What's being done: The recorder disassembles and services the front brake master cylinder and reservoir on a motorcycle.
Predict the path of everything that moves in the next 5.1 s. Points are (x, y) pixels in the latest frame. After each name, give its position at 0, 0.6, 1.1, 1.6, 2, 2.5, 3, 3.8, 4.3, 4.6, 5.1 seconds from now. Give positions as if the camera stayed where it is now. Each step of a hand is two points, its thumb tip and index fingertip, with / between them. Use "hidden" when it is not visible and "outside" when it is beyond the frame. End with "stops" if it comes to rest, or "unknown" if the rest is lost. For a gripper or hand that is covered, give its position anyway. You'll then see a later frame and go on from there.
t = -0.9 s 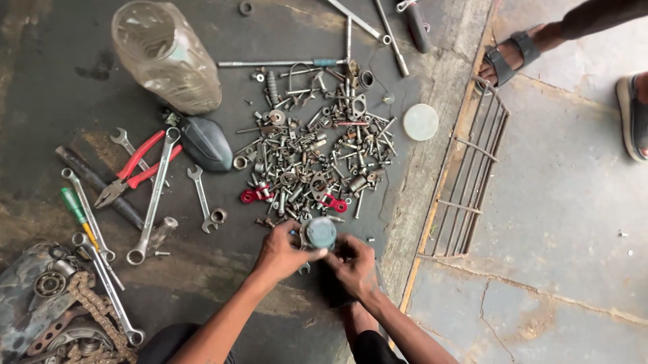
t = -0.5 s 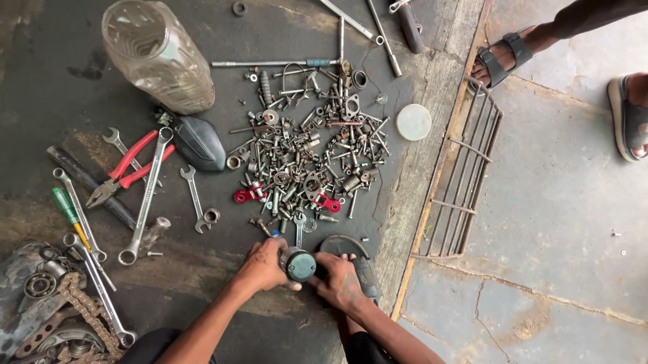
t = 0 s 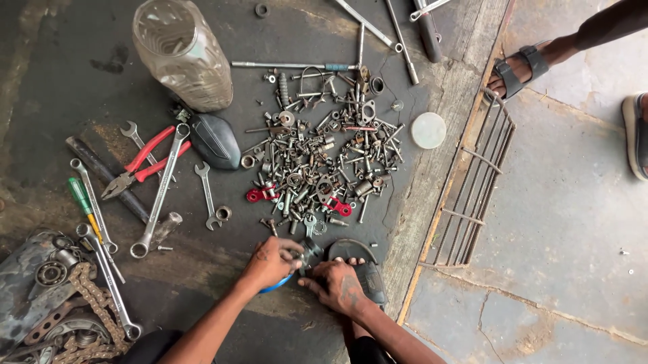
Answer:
round metal valve part with blue hose: (304, 257) (294, 266) (271, 256) (254, 254) (261, 253) (257, 266) (264, 264) (243, 272) stops
red metal bracket with bolt: (339, 207) (339, 207) (339, 207) (339, 207) (339, 207) (339, 207) (324, 200) (304, 241) (305, 254) (302, 265) (303, 256)
left hand: (299, 265)/(301, 250) (293, 274)/(295, 261) (278, 273)/(278, 261) (265, 275)/(263, 262) (262, 279)/(262, 267) (260, 279)/(260, 275) (269, 279)/(271, 272) (287, 247)/(282, 237) (293, 252)/(284, 256) (291, 244)/(288, 258) (290, 253)/(295, 253)
right hand: (302, 284)/(313, 280) (304, 275)/(308, 267) (364, 196)/(372, 172) (361, 196)/(357, 183) (358, 195)/(358, 179) (363, 192)/(364, 187) (322, 208)/(314, 187) (297, 256)/(301, 228) (302, 265)/(303, 247) (297, 282)/(295, 256) (292, 273)/(297, 251)

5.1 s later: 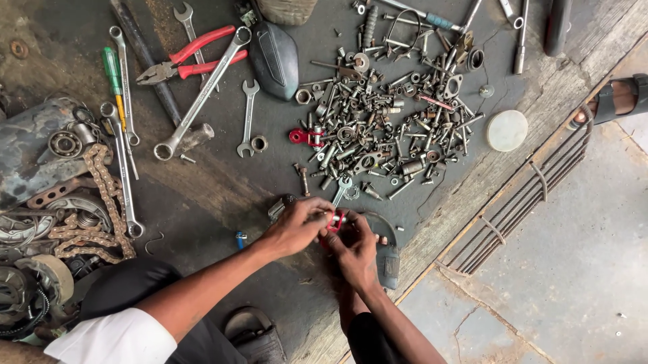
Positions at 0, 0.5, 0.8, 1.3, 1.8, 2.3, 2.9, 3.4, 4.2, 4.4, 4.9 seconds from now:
red metal bracket with bolt: (335, 221) (331, 227) (330, 228) (334, 230) (339, 224) (338, 226) hidden hidden (421, 184) stops
pile of bolts, nuts and washers: (388, 116) (388, 116) (388, 116) (388, 116) (388, 116) (388, 116) (386, 129) (376, 142) (400, 149) (399, 147) (393, 133)
left hand: (330, 215)/(333, 216) (328, 209)/(333, 219) (326, 211)/(330, 219) (332, 215)/(334, 223) (329, 218)/(334, 214) (329, 211)/(334, 214) (321, 216)/(319, 206) (320, 220)/(316, 206) (315, 236)/(308, 216) (316, 236)/(309, 213) (319, 238)/(313, 209)
right hand: (323, 234)/(335, 215) (325, 238)/(335, 217) (324, 237)/(336, 218) (325, 239)/(339, 218) (326, 234)/(341, 213) (329, 237)/(342, 212) (400, 150)/(421, 124) (366, 142)/(374, 124) (358, 157)/(364, 119) (350, 163)/(354, 137) (361, 223)/(395, 202)

